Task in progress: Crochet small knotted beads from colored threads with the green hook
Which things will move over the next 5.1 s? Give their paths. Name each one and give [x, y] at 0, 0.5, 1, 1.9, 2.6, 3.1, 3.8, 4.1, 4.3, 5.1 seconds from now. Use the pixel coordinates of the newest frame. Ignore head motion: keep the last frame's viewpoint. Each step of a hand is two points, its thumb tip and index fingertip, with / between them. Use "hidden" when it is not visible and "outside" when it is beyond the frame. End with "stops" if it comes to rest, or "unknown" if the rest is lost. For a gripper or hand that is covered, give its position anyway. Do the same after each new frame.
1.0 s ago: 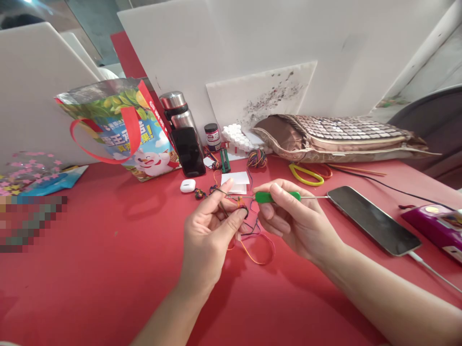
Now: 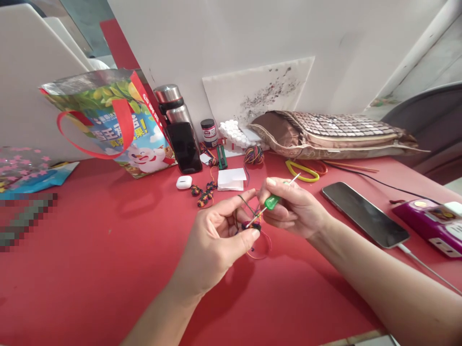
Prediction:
green-handled crochet hook: [275, 198] [289, 191] [290, 192] [293, 192] [273, 244] [274, 242] [287, 199] [283, 194] stops
multicolored thread crochet piece: [253, 227] [256, 231] [255, 231] [250, 225] [232, 204] [231, 205] [238, 224] [238, 229] [239, 226] [248, 223]
left hand: [267, 231]/[259, 190] [269, 234]/[262, 195] [268, 233]/[261, 195] [260, 226]/[256, 191] [236, 203]/[232, 187] [231, 201]/[229, 174] [239, 221]/[253, 200] [239, 228]/[250, 200] [240, 224]/[251, 197] [249, 219]/[253, 195]
right hand: [264, 181]/[263, 203] [273, 177]/[276, 202] [275, 177]/[274, 200] [273, 178]/[282, 202] [244, 226]/[235, 213] [246, 225]/[237, 216] [263, 195]/[273, 213] [267, 189]/[277, 206] [265, 189]/[275, 207] [270, 186]/[272, 201]

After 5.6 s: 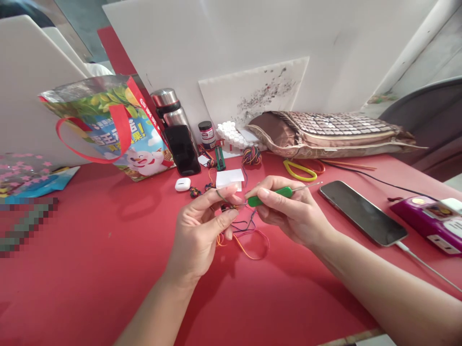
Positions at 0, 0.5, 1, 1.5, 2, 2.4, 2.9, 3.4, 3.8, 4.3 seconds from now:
green-handled crochet hook: [270, 197] [266, 196] [262, 197] [259, 195] [259, 204] [260, 196] [264, 204] [261, 196] [259, 201] [261, 207]
multicolored thread crochet piece: [230, 209] [230, 210] [229, 206] [225, 202] [230, 209] [231, 202] [233, 209] [233, 200] [233, 204] [233, 205]
left hand: [244, 209]/[238, 189] [242, 208]/[237, 191] [236, 201]/[226, 179] [236, 201]/[225, 181] [238, 206]/[226, 182] [240, 201]/[229, 181] [241, 202]/[226, 176] [237, 198]/[212, 168] [239, 200]/[207, 170] [239, 202]/[214, 167]
right hand: [256, 189]/[260, 205] [255, 190]/[253, 200] [253, 195]/[248, 196] [250, 192]/[244, 194] [250, 201]/[243, 202] [252, 190]/[245, 193] [256, 200]/[247, 200] [252, 189]/[244, 193] [247, 196]/[240, 198] [250, 204]/[239, 198]

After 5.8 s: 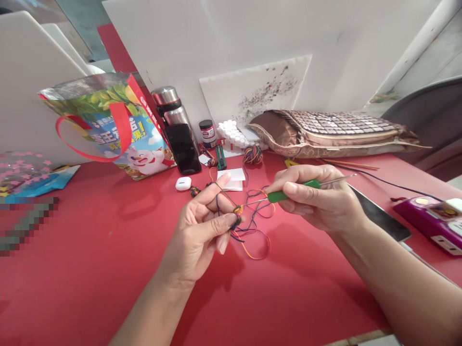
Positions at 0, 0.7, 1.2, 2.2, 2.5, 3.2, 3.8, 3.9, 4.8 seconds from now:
green-handled crochet hook: [293, 191] [270, 196] [264, 196] [262, 206] [263, 201] [283, 195] stops
multicolored thread crochet piece: [238, 215] [241, 210] [232, 202] [236, 205] [240, 214] [249, 222] [247, 220] [247, 220] [244, 215]
left hand: [244, 211]/[239, 182] [248, 205]/[230, 170] [238, 195]/[218, 166] [242, 199]/[220, 167] [247, 209]/[239, 176] [261, 224]/[249, 181] [253, 222]/[247, 182] [253, 222]/[247, 183] [251, 217]/[243, 184]
right hand: [281, 185]/[273, 192] [266, 185]/[258, 193] [256, 188]/[249, 194] [250, 202]/[241, 197] [258, 183]/[251, 201] [267, 178]/[269, 202] [269, 176]/[271, 198] [269, 177]/[272, 200] [264, 174]/[273, 199]

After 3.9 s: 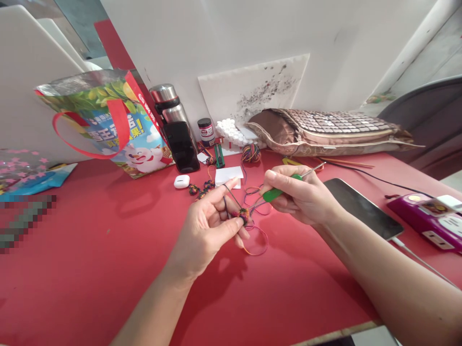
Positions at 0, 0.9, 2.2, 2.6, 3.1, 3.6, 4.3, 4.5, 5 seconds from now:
green-handled crochet hook: [282, 188] [281, 188] [272, 203] [266, 229] [263, 237] [266, 242] [282, 201] [284, 197] [274, 197]
multicolored thread crochet piece: [244, 216] [241, 211] [235, 204] [226, 204] [226, 204] [226, 203] [230, 215] [232, 216] [243, 206]
left hand: [250, 218]/[244, 180] [248, 213]/[240, 181] [242, 201]/[230, 178] [223, 201]/[224, 181] [226, 201]/[225, 179] [226, 197]/[218, 165] [231, 210]/[235, 176] [233, 211]/[235, 175] [246, 207]/[243, 183]
right hand: [265, 173]/[269, 196] [260, 171]/[269, 195] [252, 188]/[255, 210] [239, 223]/[227, 211] [236, 226]/[227, 214] [238, 224]/[231, 220] [255, 194]/[270, 214] [260, 187]/[277, 208] [258, 188]/[262, 206]

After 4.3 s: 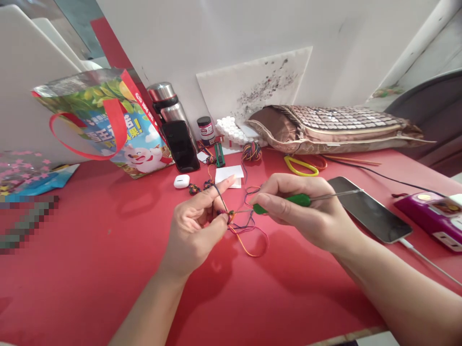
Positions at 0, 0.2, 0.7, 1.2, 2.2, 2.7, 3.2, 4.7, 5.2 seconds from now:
green-handled crochet hook: [283, 204] [285, 199] [274, 200] [263, 203] [266, 198] [259, 202] [260, 203] [260, 209] [263, 200]
multicolored thread crochet piece: [230, 217] [231, 218] [242, 209] [234, 209] [240, 205] [235, 206] [238, 206] [231, 206] [223, 204]
left hand: [230, 211]/[234, 176] [232, 213]/[234, 176] [245, 209]/[241, 184] [242, 205]/[232, 183] [242, 202]/[230, 180] [241, 200]/[227, 180] [245, 203]/[231, 182] [235, 202]/[227, 176] [227, 199]/[221, 173]
right hand: [254, 196]/[270, 217] [259, 189]/[277, 210] [257, 191]/[261, 209] [248, 196]/[251, 208] [252, 191]/[246, 199] [244, 196]/[242, 203] [244, 196]/[243, 204] [247, 206]/[235, 200] [254, 192]/[243, 195]

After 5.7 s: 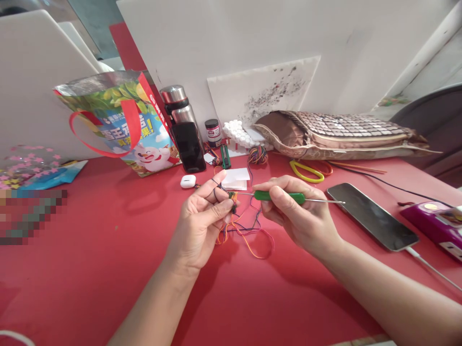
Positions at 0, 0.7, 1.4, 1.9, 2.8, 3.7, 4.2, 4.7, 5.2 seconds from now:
green-handled crochet hook: [279, 197] [295, 192] [276, 195] [272, 195] [269, 196] [250, 183] [237, 144] [229, 132] [232, 129]
multicolored thread crochet piece: [233, 203] [240, 214] [247, 207] [244, 202] [242, 198] [228, 191] [216, 150] [212, 138] [212, 137]
left hand: [238, 199]/[230, 173] [246, 211]/[243, 182] [253, 204]/[241, 173] [250, 198]/[233, 170] [244, 193]/[238, 181] [239, 186]/[227, 170] [220, 152]/[210, 143] [216, 132]/[207, 130] [213, 130]/[207, 127]
right hand: [269, 187]/[257, 193] [283, 183]/[276, 194] [271, 183]/[260, 191] [265, 186]/[255, 191] [262, 185]/[252, 193] [242, 173]/[234, 182] [231, 135]/[224, 142] [225, 123]/[218, 130] [229, 122]/[223, 128]

